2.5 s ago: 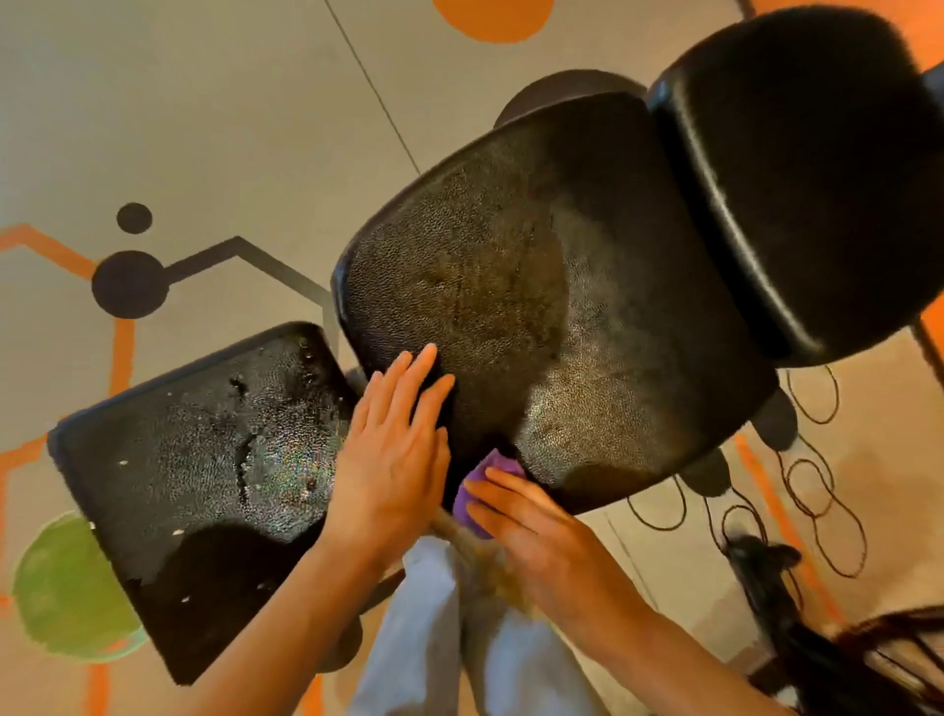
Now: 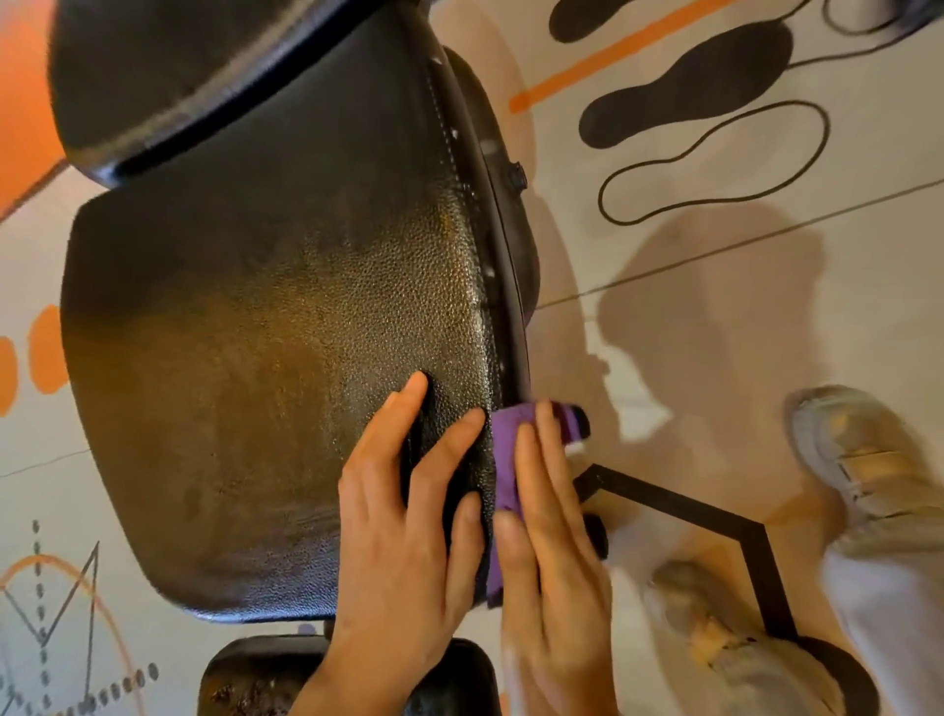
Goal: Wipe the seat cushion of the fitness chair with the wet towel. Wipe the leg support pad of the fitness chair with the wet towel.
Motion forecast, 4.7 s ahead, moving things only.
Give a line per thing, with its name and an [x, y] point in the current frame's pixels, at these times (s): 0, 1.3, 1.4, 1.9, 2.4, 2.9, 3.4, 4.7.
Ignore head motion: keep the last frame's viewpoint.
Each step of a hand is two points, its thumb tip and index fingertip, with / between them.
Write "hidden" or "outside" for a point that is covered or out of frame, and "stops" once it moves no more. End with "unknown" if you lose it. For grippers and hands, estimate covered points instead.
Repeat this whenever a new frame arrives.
purple towel: [519, 472] [457, 130] [466, 97] [430, 95] [397, 27] [404, 21] [470, 372] outside
left hand: [469, 485]/[466, 403] [409, 221]/[397, 137] [410, 221]/[399, 136] [411, 219]/[401, 137] [411, 221]/[400, 152] [411, 229]/[396, 150] [397, 359]/[362, 280] outside
right hand: [511, 505]/[519, 415] [477, 137]/[450, 74] [466, 93]/[443, 28] [424, 111]/[408, 53] outside/[371, 5] outside/[374, 8] [450, 395]/[471, 282] outside/[325, 686]

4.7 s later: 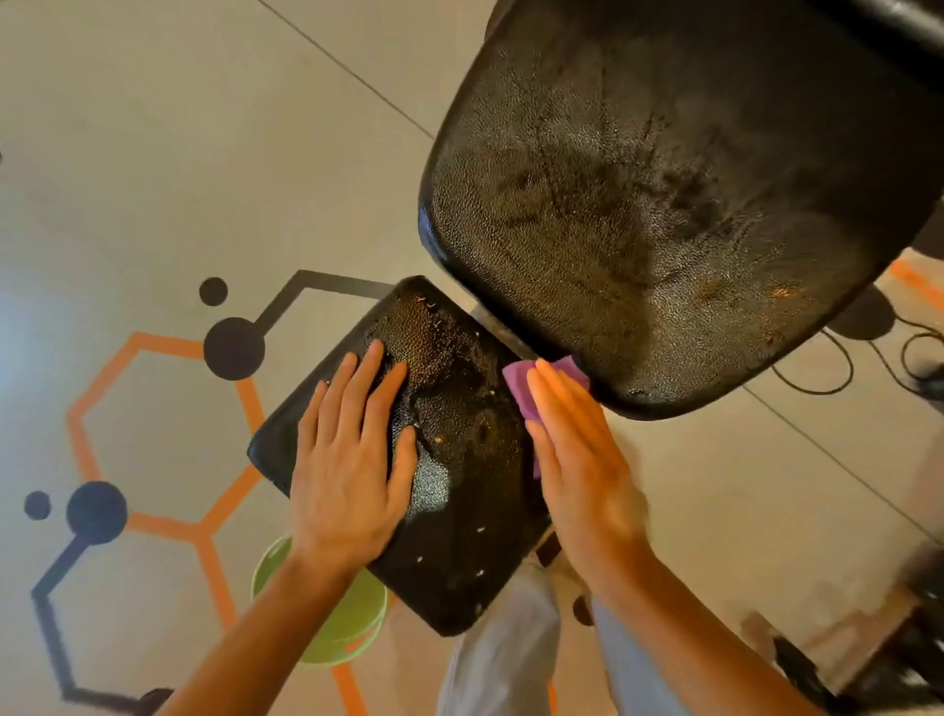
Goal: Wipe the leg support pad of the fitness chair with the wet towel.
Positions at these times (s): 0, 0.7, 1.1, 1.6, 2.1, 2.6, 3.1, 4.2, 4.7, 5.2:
purple towel: [540, 396] [570, 427] [520, 382] [541, 387] [483, 483] [546, 420] [527, 490] [502, 359] [415, 445] [383, 406]
left hand: [409, 424]/[395, 363] [406, 424]/[394, 363] [407, 426]/[395, 364] [406, 425]/[395, 364] [403, 424]/[391, 365] [401, 423]/[391, 363] [401, 424]/[391, 364] [349, 422]/[363, 370] [350, 425]/[363, 370] [310, 431]/[304, 376]
right hand: [534, 418]/[539, 371] [576, 429]/[575, 390] [523, 368]/[511, 343] [523, 426]/[511, 378] [461, 527]/[458, 471] [517, 428]/[553, 374] [484, 498]/[520, 446] [470, 371]/[502, 318] [378, 479]/[388, 411] [367, 446]/[354, 384]

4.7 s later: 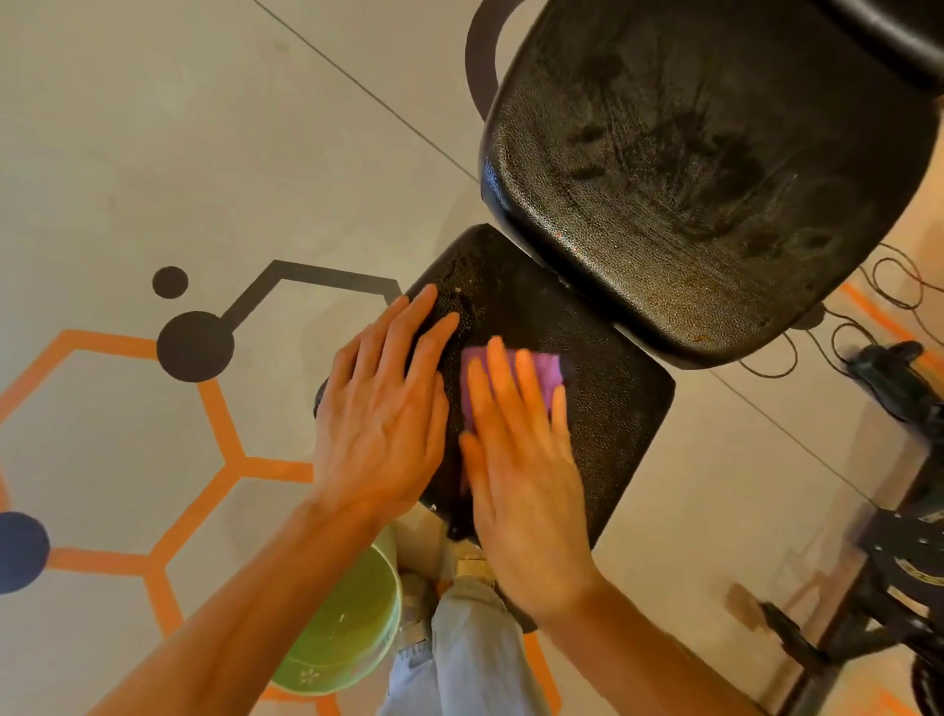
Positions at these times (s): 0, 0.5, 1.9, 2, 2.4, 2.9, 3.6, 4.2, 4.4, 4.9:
purple towel: [509, 388] [467, 351] [501, 474] [449, 456] [422, 454] [438, 258] [354, 350] [447, 257] [321, 380] [451, 439]
left hand: [431, 373]/[438, 317] [390, 379]/[373, 323] [333, 412]/[318, 351] [335, 411]/[319, 351] [308, 443]/[299, 374] [320, 421]/[287, 370] [316, 418]/[305, 367] [313, 419]/[300, 368] [313, 431]/[283, 382] [278, 444]/[303, 375]
right hand: [470, 427]/[475, 356] [451, 396]/[432, 330] [496, 526]/[456, 462] [438, 500]/[405, 433] [420, 504]/[388, 437] [427, 259]/[416, 224] [346, 361]/[338, 357] [427, 246]/[422, 255] [306, 413]/[286, 390] [492, 528]/[389, 469]

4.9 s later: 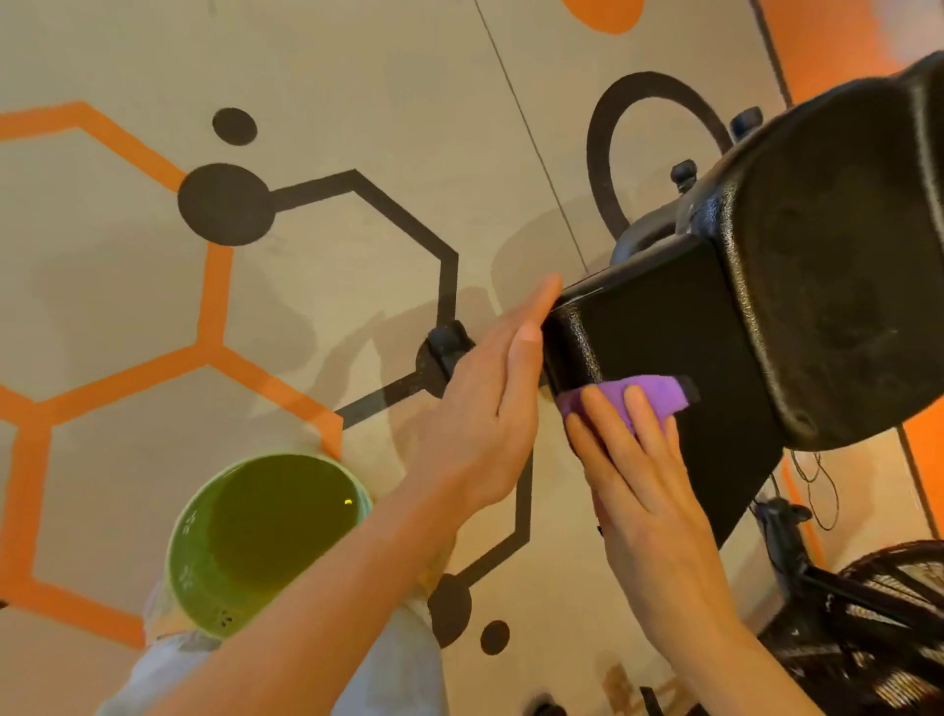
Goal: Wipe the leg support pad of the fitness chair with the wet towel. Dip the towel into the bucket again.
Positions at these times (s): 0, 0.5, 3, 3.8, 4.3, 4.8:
purple towel: [627, 406] [645, 462] [679, 535] [691, 589] [762, 496] [652, 625]
left hand: [534, 325]/[554, 275] [541, 357]/[557, 282] [698, 540]/[737, 520] [698, 546]/[706, 503] [700, 550]/[711, 506] [639, 643]/[642, 575]
right hand: [604, 510]/[569, 407] [621, 573]/[596, 445] [760, 534]/[768, 532] [710, 597]/[729, 568] [776, 495]/[808, 474] [673, 621]/[702, 589]

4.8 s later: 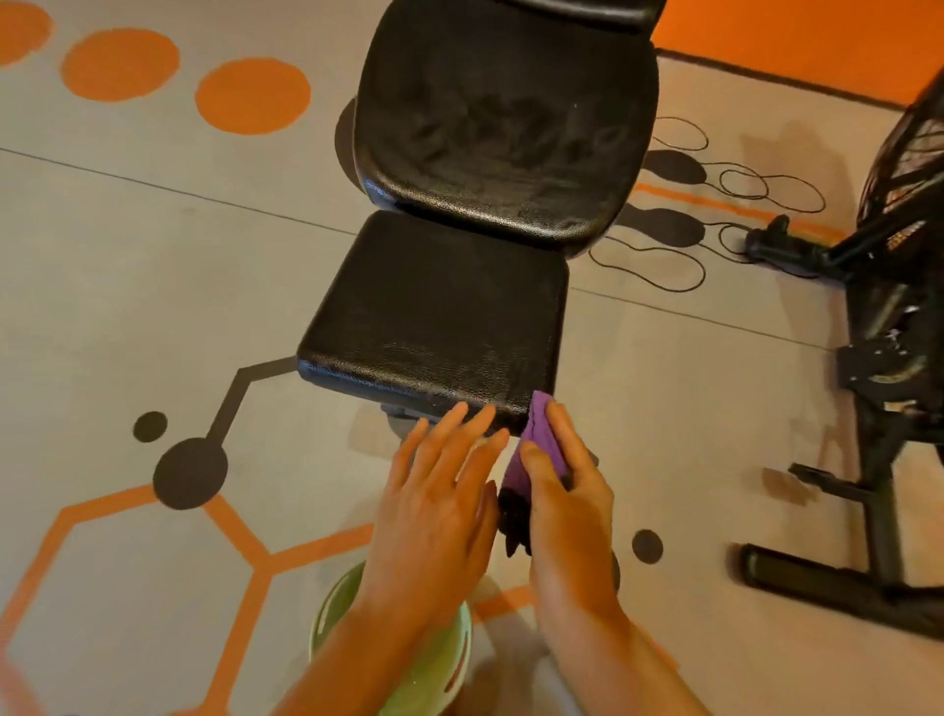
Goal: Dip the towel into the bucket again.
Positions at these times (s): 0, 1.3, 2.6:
purple towel: [531, 461] outside [451, 627]
left hand: [502, 484]/[503, 438] [439, 709]/outside [426, 640]/[440, 602]
right hand: [535, 445]/[547, 406] outside [469, 675]/[476, 638]

